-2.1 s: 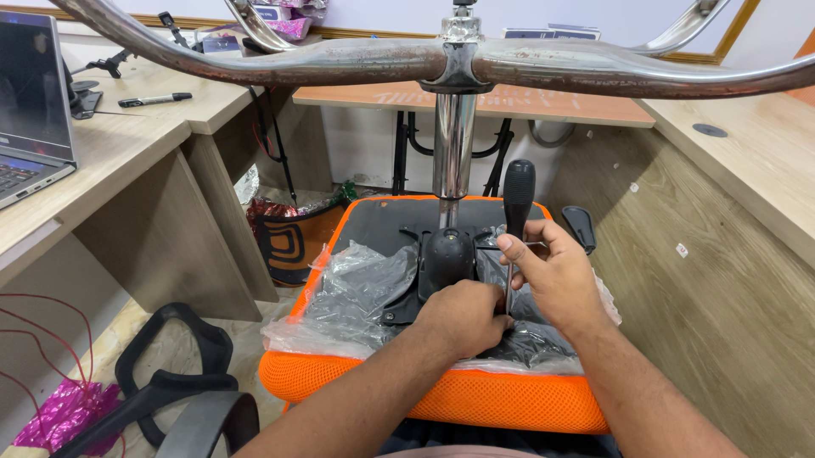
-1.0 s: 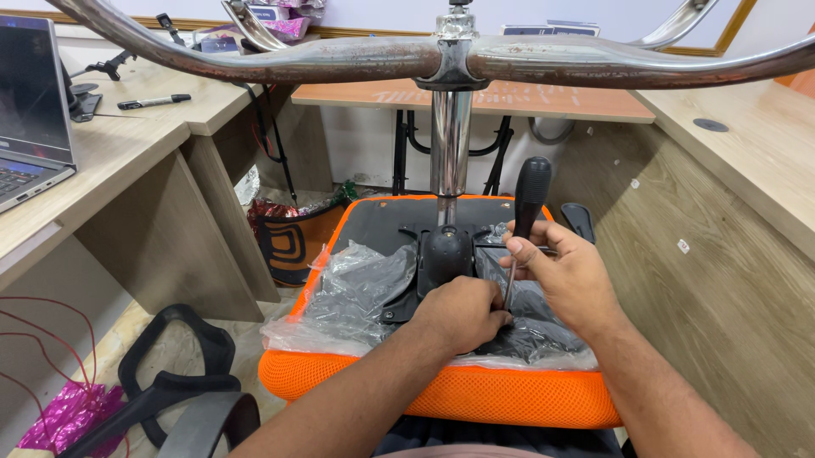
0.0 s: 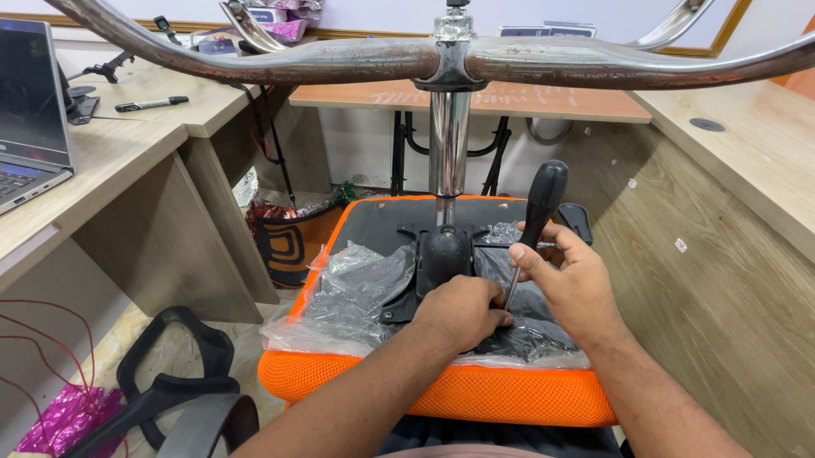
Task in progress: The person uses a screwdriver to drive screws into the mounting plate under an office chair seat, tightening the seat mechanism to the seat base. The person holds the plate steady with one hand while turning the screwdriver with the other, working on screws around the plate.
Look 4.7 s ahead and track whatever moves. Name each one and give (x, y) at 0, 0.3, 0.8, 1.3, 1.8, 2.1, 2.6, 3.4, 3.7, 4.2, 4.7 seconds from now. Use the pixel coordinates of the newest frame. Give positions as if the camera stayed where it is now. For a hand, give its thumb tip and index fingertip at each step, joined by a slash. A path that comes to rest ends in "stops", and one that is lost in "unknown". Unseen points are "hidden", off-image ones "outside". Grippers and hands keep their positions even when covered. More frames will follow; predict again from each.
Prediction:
left hand: (510, 324)/(498, 317) (512, 324)/(500, 311) (509, 323)/(497, 314) (506, 324)/(496, 314) (504, 324)/(495, 316) (504, 325)/(495, 314) (503, 308)/(496, 311) (503, 304)/(491, 316) (496, 306)/(490, 294) (492, 310)/(485, 298) (501, 323)/(501, 318)
right hand: (515, 251)/(520, 231) (517, 252)/(511, 230) (524, 249)/(518, 224) (523, 253)/(518, 232) (509, 270)/(514, 263) (513, 268)/(506, 267) (524, 262)/(512, 258) (530, 260)/(519, 258) stops

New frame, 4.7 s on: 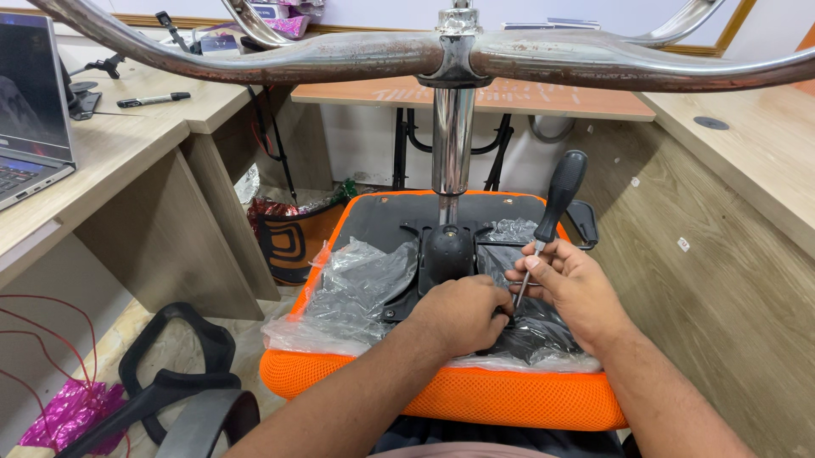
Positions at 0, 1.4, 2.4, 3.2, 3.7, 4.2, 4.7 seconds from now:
black-handled screwdriver: (551, 218) (522, 226) (516, 225) (516, 230) (525, 228) stops
right hand: (531, 258)/(524, 253) (511, 273)/(511, 268) (511, 275)/(511, 270) (510, 277)/(506, 271) stops

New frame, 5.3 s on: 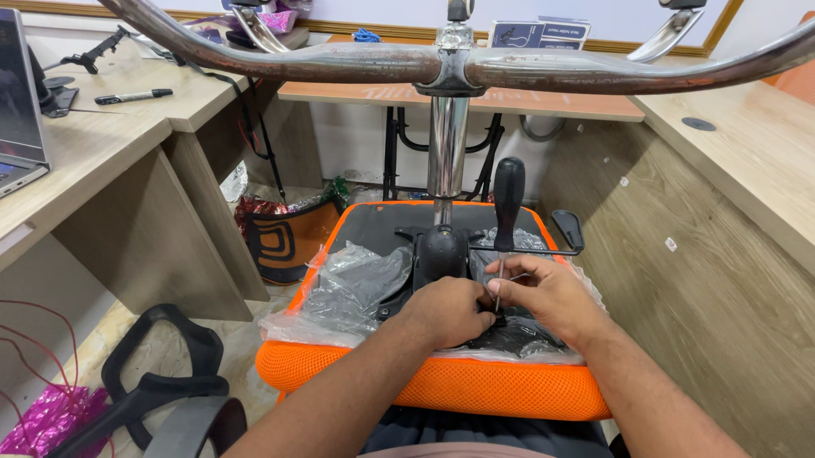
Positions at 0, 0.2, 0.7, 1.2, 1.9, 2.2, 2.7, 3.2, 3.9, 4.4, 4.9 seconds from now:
black-handled screwdriver: (506, 225) (514, 222) (527, 220) (493, 259) (491, 259) (491, 260) (492, 259) (492, 259) (491, 259) (492, 259) (526, 226)
right hand: (496, 285)/(490, 275) (504, 280)/(493, 268) (524, 271)/(515, 268) (506, 301)/(514, 296) (500, 321)/(514, 297) (501, 320)/(506, 297) (502, 323)/(513, 299) (499, 321)/(513, 296) (504, 321)/(512, 297) (498, 320)/(512, 298) (536, 255)/(524, 266)

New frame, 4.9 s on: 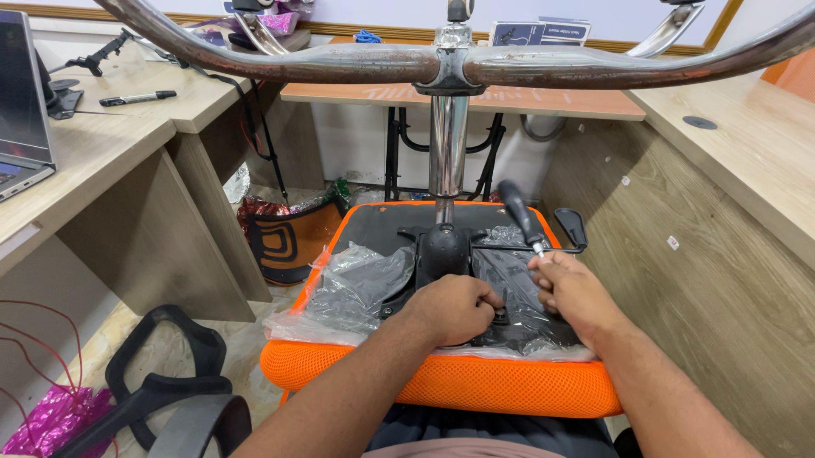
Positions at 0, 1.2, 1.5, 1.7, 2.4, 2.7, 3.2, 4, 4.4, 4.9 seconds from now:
right hand: (538, 254)/(526, 265) (504, 269)/(504, 270) (506, 268)/(505, 273) (506, 272)/(497, 269) (505, 271)/(500, 268) (501, 274)/(499, 267) (506, 273)/(494, 265) (506, 278)/(498, 269) stops

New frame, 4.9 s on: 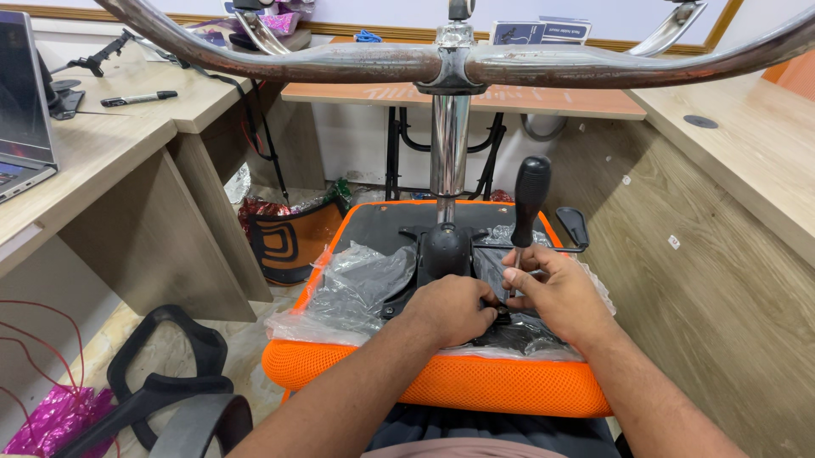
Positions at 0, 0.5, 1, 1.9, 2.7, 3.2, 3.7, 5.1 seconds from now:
black-handled screwdriver: (525, 223) (525, 222) (523, 224) (547, 211) (553, 211) (541, 213) (533, 216) (494, 230)
right hand: (508, 274)/(505, 265) (507, 274)/(502, 266) (506, 273)/(500, 267) (518, 268)/(511, 256) (521, 265)/(516, 252) (515, 271)/(512, 261) (510, 273)/(508, 262) (510, 284)/(505, 279)

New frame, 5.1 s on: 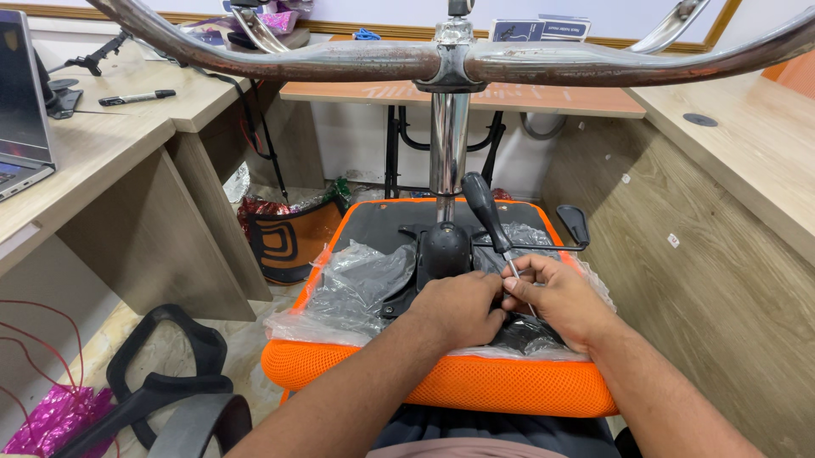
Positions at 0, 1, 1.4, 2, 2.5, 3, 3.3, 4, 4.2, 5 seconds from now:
black-handled screwdriver: (494, 229) (509, 225) (503, 227) (485, 237) (477, 251) (495, 256) (495, 275) stops
left hand: (501, 315)/(494, 296) (499, 313)/(495, 306) (502, 316)/(492, 306) (504, 285)/(497, 284) (502, 271)/(499, 271) (480, 288)/(479, 271) (472, 307)/(474, 286) stops
right hand: (510, 283)/(505, 277) (521, 273)/(517, 273) (517, 275)/(513, 271) (508, 269)/(506, 284) (506, 290)/(493, 287) (493, 315)/(503, 305) (497, 317)/(498, 308) (499, 314)/(491, 310) (505, 300)/(505, 302) (496, 316)/(507, 311)

